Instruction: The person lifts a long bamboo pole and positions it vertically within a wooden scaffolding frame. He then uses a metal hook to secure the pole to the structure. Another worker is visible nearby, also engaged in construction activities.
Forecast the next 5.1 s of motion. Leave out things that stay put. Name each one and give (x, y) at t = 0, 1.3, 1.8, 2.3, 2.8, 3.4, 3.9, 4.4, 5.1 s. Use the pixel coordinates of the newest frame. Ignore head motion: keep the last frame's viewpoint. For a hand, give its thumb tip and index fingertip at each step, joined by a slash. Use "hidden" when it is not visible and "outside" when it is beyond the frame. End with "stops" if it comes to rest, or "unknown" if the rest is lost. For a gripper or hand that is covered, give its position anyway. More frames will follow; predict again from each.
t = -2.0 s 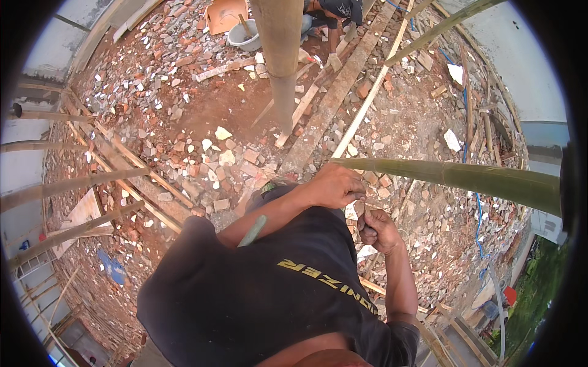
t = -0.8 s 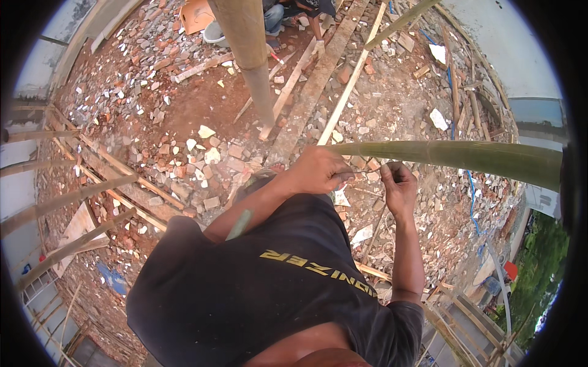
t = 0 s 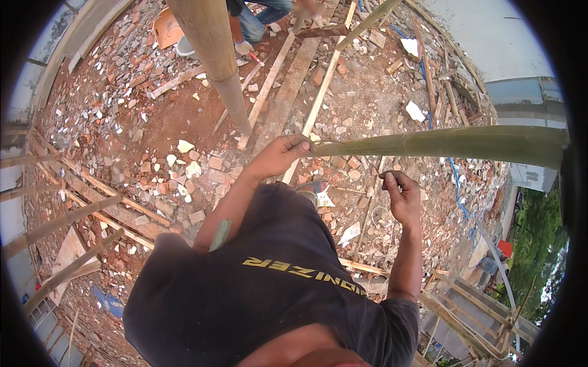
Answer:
thin metal tie wire: (347, 165) (354, 168) (340, 179) (335, 189) (328, 201) (324, 201) (338, 185) (320, 193) (352, 190)
left hand: (310, 147)/(313, 150) (329, 170)/(325, 167) (316, 175)/(318, 168) (317, 174)/(320, 168) (328, 179)/(332, 174) (328, 175)/(330, 171) (328, 179)/(330, 175) (317, 182)/(314, 172) (333, 191)/(336, 186)
right hand: (384, 176)/(380, 178) (372, 167)/(373, 162) (358, 192)/(354, 204) (353, 207)/(348, 221) (330, 224)/(328, 224) (329, 226)/(331, 225) (344, 198)/(344, 200) (337, 211)/(345, 217) (361, 191)/(363, 186)

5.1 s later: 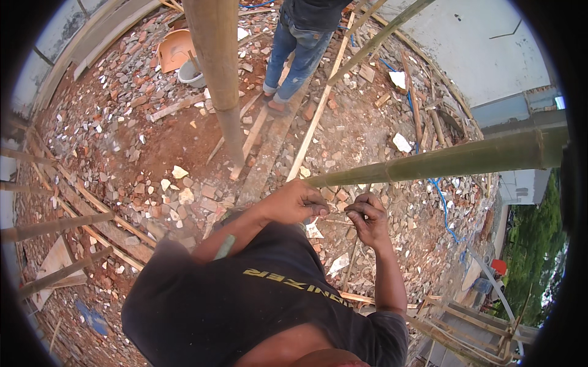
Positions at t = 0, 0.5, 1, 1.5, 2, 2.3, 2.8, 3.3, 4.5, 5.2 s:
thin metal tie wire: (338, 212) (347, 210) (320, 219) (320, 224) (330, 219) (332, 208) (335, 216) (339, 206) (341, 202) (322, 194)
left hand: (321, 213)/(324, 209) (324, 220)/(330, 214) (312, 203)/(315, 198) (307, 202)/(312, 199) (322, 213)/(322, 205) (317, 199)/(316, 195) (327, 222)/(332, 217) (313, 203)/(317, 197) (325, 200)/(325, 195) (304, 178)/(305, 178)
right hand: (347, 213)/(348, 209) (361, 205)/(360, 206) (333, 227)/(325, 236) (326, 236)/(325, 250) (333, 234)/(334, 234) (344, 219)/(348, 212) (329, 204)/(329, 221) (354, 208)/(350, 211) (342, 210)/(353, 187) (339, 218)/(339, 212)

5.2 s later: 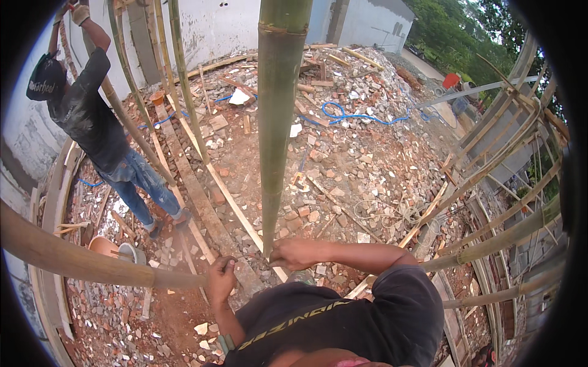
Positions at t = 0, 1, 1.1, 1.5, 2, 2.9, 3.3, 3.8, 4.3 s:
thin metal tie wire: (252, 260) (262, 259) (261, 270) (279, 256) (276, 249) (263, 248) (264, 242) (266, 257) (264, 265)
left hand: (234, 264)/(236, 262) (249, 261)/(249, 257) (246, 260)/(247, 257) (268, 271)/(269, 265) (272, 271)/(274, 263) (251, 258)/(258, 258) (259, 258)/(262, 259) (258, 263)/(259, 261) (252, 260)/(252, 258)
right hand: (275, 261)/(273, 257) (280, 263)/(286, 264) (279, 283)/(287, 285) (275, 239)/(281, 243) (273, 231)/(283, 241) (276, 238)/(280, 244) (272, 237)/(274, 234) (281, 261)/(282, 257) (276, 266)/(279, 267)

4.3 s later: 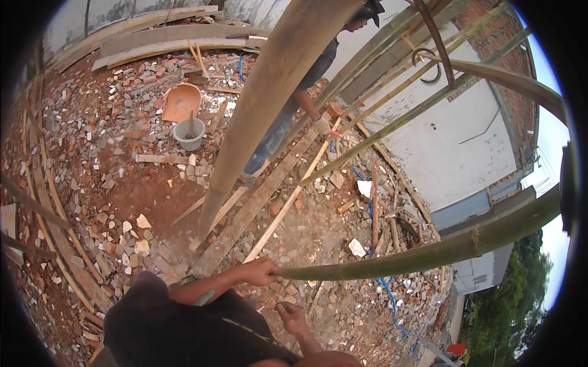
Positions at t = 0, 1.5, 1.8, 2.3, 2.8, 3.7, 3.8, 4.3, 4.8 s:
thin metal tie wire: (278, 294) (279, 274) (296, 241) (360, 136) hidden hidden hidden hidden hidden
left hand: (281, 283)/(281, 281) (270, 264)/(261, 264) (256, 226)/(251, 230) (258, 156)/(264, 172) (337, 112)/(353, 124) (552, 127)/(546, 135) (553, 128)/(548, 137) (549, 135)/(545, 141) (560, 187)/(554, 188)
right hand: (282, 304)/(279, 306) (283, 291)/(291, 276) (313, 284)/(322, 267) (409, 202)/(406, 190) unknown

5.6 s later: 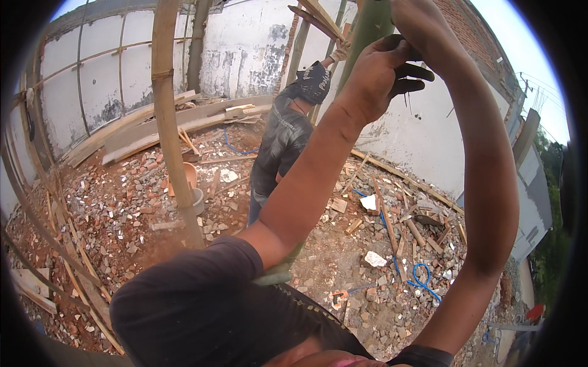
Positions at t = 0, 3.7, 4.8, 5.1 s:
thin metal tie wire: (404, 69) hidden outside outside
long-handled metal pincers: hidden (304, 196) outside (406, 6)
left hand: (409, 40)/(422, 43) (421, 5)/(411, 6) outside/(402, 9) outside/(416, 2)
right hand: outside (293, 189)/(290, 189) outside outside

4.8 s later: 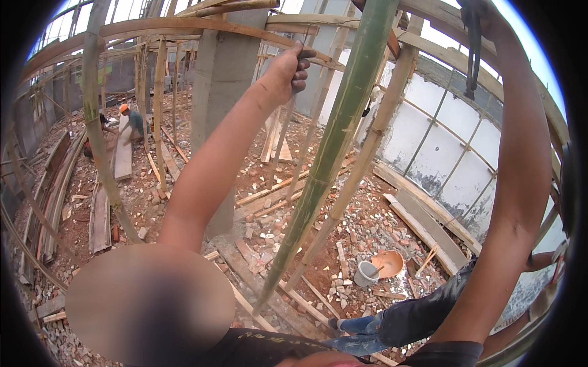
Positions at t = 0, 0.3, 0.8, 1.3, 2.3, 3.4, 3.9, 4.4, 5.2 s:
thin metal tie wire: (317, 28) (328, 14) (324, 10) (325, 8) (328, 3) (348, 71) (443, 28) (485, 37) hidden
long-handled metal pincers: (473, 50) (474, 45) (428, 103) (413, 117) (481, 42) (448, 126) (436, 110) hidden hidden
left hand: (295, 43)/(311, 57) (309, 32)/(310, 46) (274, 4)/(263, 12) outside (291, 17)/(284, 36) (338, 96)/(345, 104) (408, 65)/(398, 48) (389, 40)/(390, 41) outside
right hand: (461, 0)/outside outside (396, 18)/(400, 23) (390, 26)/(391, 31) outside (414, 32)/(424, 46) (415, 45)/(426, 64) (425, 32)/(429, 35) (390, 30)/(397, 36)

